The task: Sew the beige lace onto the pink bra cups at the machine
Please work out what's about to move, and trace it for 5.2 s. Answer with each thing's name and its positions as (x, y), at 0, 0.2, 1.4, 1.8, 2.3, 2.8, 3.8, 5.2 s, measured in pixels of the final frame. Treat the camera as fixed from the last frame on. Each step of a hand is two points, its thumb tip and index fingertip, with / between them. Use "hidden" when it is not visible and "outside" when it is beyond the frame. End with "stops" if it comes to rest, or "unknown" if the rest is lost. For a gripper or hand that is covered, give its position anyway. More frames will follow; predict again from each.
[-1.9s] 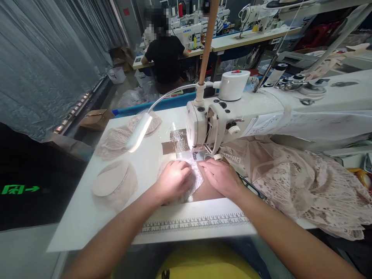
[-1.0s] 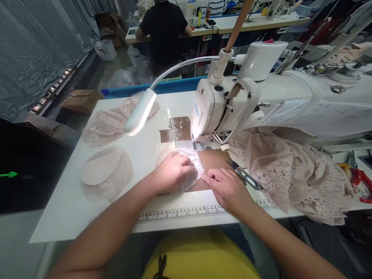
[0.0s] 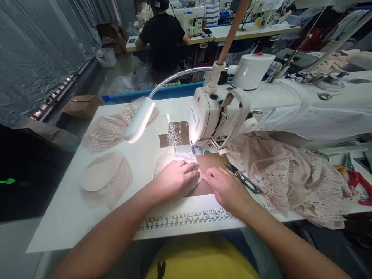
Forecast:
pink bra cup with beige lace: (178, 172) (178, 172) (173, 154) (172, 149) (171, 148) (171, 148) (181, 174) (176, 156)
left hand: (193, 181)/(201, 173) (187, 179)/(196, 168) (186, 165)/(194, 160) (184, 161)/(194, 155) (182, 158)/(192, 151) (182, 158)/(191, 150) (186, 167)/(193, 161) (184, 161)/(193, 155)
right hand: (213, 180)/(200, 176) (215, 181)/(201, 177) (207, 166)/(196, 164) (205, 162)/(194, 157) (205, 163)/(194, 157) (203, 161)/(194, 158) (206, 163)/(195, 162) (203, 162)/(194, 159)

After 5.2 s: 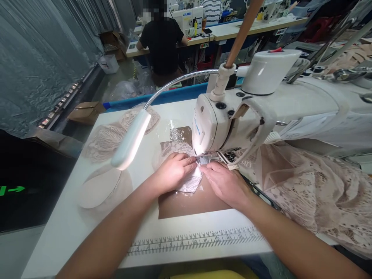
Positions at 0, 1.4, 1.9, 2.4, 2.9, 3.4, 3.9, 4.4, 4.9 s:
pink bra cup with beige lace: (179, 167) (177, 165) (178, 165) (177, 164) (176, 164) (174, 163) (174, 162) (172, 162) (171, 159)
left hand: (188, 171)/(198, 165) (193, 211)/(204, 212) (195, 174)/(199, 171) (197, 180)/(200, 167) (192, 179)/(201, 172) (198, 183)/(199, 171) (198, 184)/(199, 176) (197, 186)/(201, 179) (192, 174)/(196, 168)
right hand: (210, 173)/(199, 169) (209, 178)/(199, 177) (209, 177)/(201, 175) (211, 174)/(199, 171) (210, 176)/(199, 173) (210, 172)/(200, 167) (210, 174)/(200, 172) (210, 177)/(200, 176) (208, 173)/(198, 169)

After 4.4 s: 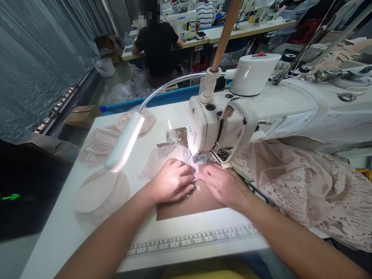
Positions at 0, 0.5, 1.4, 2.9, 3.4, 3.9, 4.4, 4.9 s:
pink bra cup with beige lace: (169, 163) (167, 160) (157, 156) (152, 155) stops
pink bra cup with beige lace: (102, 195) (102, 195) (102, 195) (187, 203) (187, 204) (187, 202) (187, 199) (185, 194)
left hand: (194, 186)/(197, 179) (189, 175)/(193, 169) (167, 161)/(165, 150) (200, 174)/(197, 173) (190, 182)/(185, 177) (184, 171)/(186, 168) (190, 176)/(193, 173) (195, 180)/(195, 166)
right hand: (206, 177)/(197, 177) (205, 173)/(195, 169) (202, 175)/(194, 169) (201, 189)/(202, 193) (201, 189)/(209, 196) (200, 186)/(206, 189) (201, 179)/(198, 175) (200, 176)/(199, 171)

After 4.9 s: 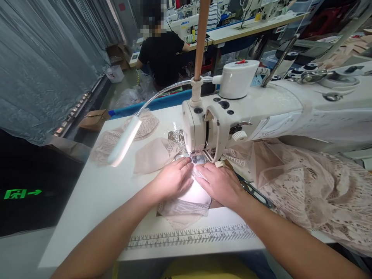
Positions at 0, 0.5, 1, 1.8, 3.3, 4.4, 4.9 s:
pink bra cup with beige lace: (185, 192) (180, 185) (177, 184) (175, 184) (175, 180) (177, 176) (177, 171)
left hand: (193, 179)/(194, 165) (182, 174)/(191, 164) (188, 177)/(191, 174) (190, 175)/(191, 178) (192, 180)/(193, 168) (191, 175)/(196, 166) (189, 173)/(196, 164)
right hand: (199, 176)/(198, 170) (207, 171)/(199, 168) (208, 176)/(198, 177) (207, 178)/(195, 177) (206, 173)/(195, 170) (203, 170)/(196, 166) (204, 172)/(195, 170)

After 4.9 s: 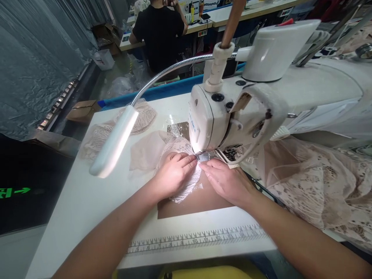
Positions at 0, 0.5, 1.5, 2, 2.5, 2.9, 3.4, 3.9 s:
pink bra cup with beige lace: (179, 169) (178, 164) (177, 163) (176, 164) (176, 163) (176, 162) (176, 160) (176, 159)
left hand: (192, 171)/(199, 162) (194, 182)/(196, 162) (184, 186)/(189, 183) (191, 178)/(197, 173) (193, 180)/(200, 170) (195, 179)/(199, 164) (192, 184)/(196, 176) (191, 176)/(185, 183)
right hand: (209, 170)/(199, 168) (212, 171)/(200, 168) (209, 176)/(196, 177) (209, 175)/(198, 174) (210, 174)/(202, 175) (213, 170)/(202, 165) (211, 180)/(198, 180) (211, 181)/(201, 180)

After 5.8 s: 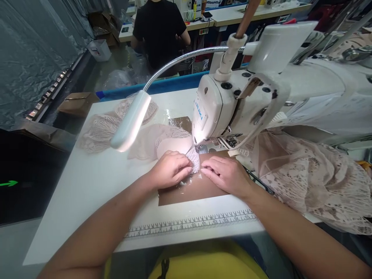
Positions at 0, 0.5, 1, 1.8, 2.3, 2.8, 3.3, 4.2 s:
pink bra cup with beige lace: (176, 150) (177, 149) (177, 149) (177, 150) (177, 149) (176, 147) (174, 145) (171, 143)
left hand: (192, 169)/(191, 170) (189, 171)/(194, 169) (185, 171)/(196, 169) (186, 173)/(198, 171) (190, 165)/(196, 159) (189, 166)/(197, 156) (187, 160)/(197, 153) (185, 159)/(195, 151)
right hand: (204, 167)/(202, 170) (208, 171)/(198, 172) (209, 172)/(201, 174) (210, 171)/(198, 171) (209, 172)/(202, 173) (210, 167)/(201, 168) (211, 162)/(200, 158) (213, 162)/(199, 157)

